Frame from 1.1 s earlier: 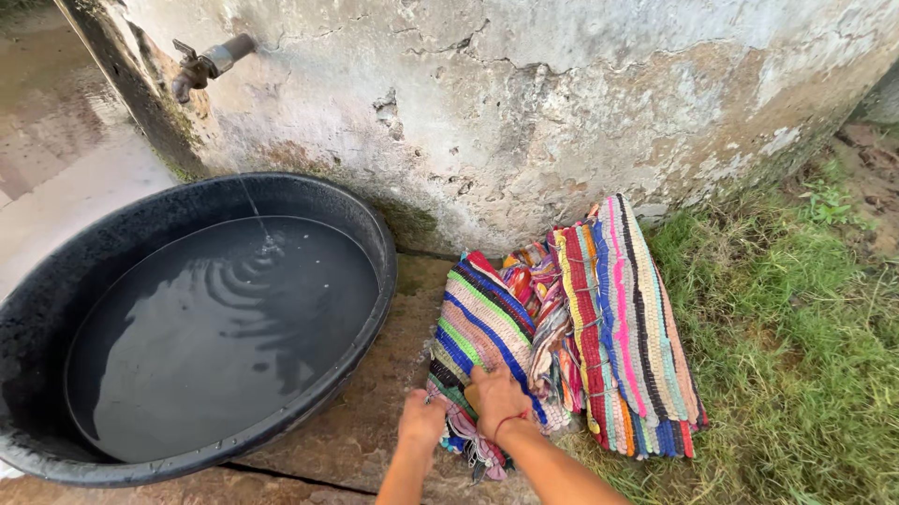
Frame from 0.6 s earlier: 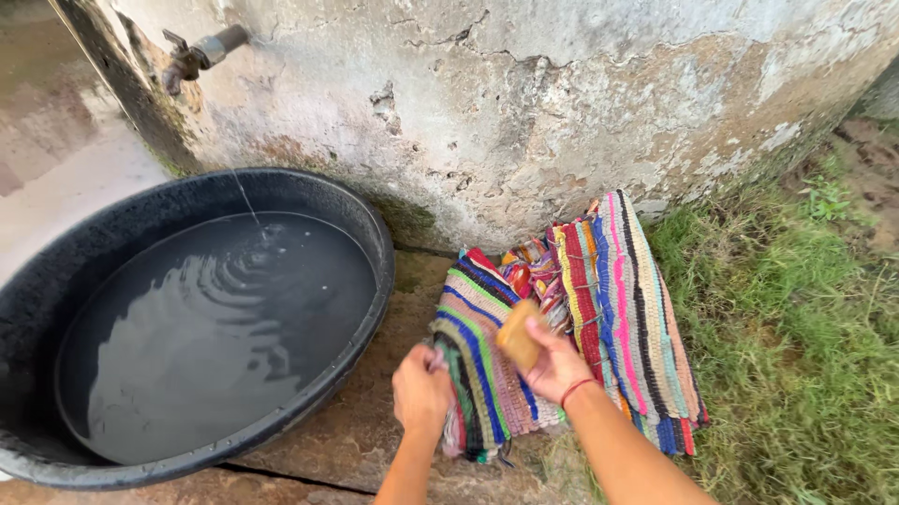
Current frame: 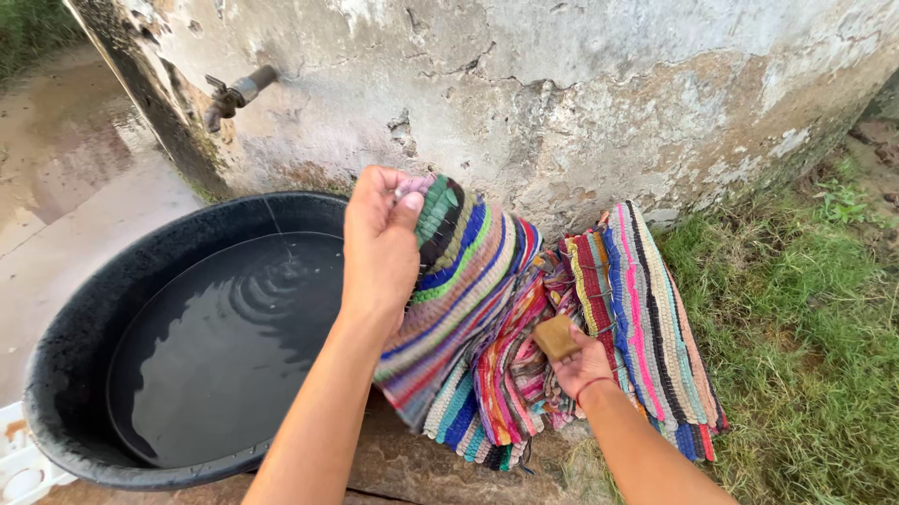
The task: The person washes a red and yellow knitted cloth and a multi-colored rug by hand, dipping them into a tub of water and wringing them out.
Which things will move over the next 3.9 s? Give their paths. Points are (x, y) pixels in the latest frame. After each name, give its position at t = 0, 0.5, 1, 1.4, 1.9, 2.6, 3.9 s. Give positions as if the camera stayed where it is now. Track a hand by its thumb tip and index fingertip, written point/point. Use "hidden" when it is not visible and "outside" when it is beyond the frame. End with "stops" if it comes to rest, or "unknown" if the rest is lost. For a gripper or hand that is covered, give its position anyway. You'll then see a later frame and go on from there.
multi-colored striped woven rug: (457, 302) (426, 293) (377, 274) (117, 439) outside outside outside
brown soap bar: (555, 338) (590, 364) (590, 364) (590, 364) (590, 364) (590, 364) hidden
black plastic mug: hidden hidden outside outside outside outside (330, 346)
left hand: (413, 191)/(414, 186) (358, 165)/(363, 155) (292, 306)/(199, 211) outside/(2, 413) outside outside outside
right hand: (572, 327)/(568, 327) (465, 306)/(475, 287) (446, 139)/(391, 157) (146, 266)/(116, 276) outside/(402, 492) outside (343, 338)/(375, 330)

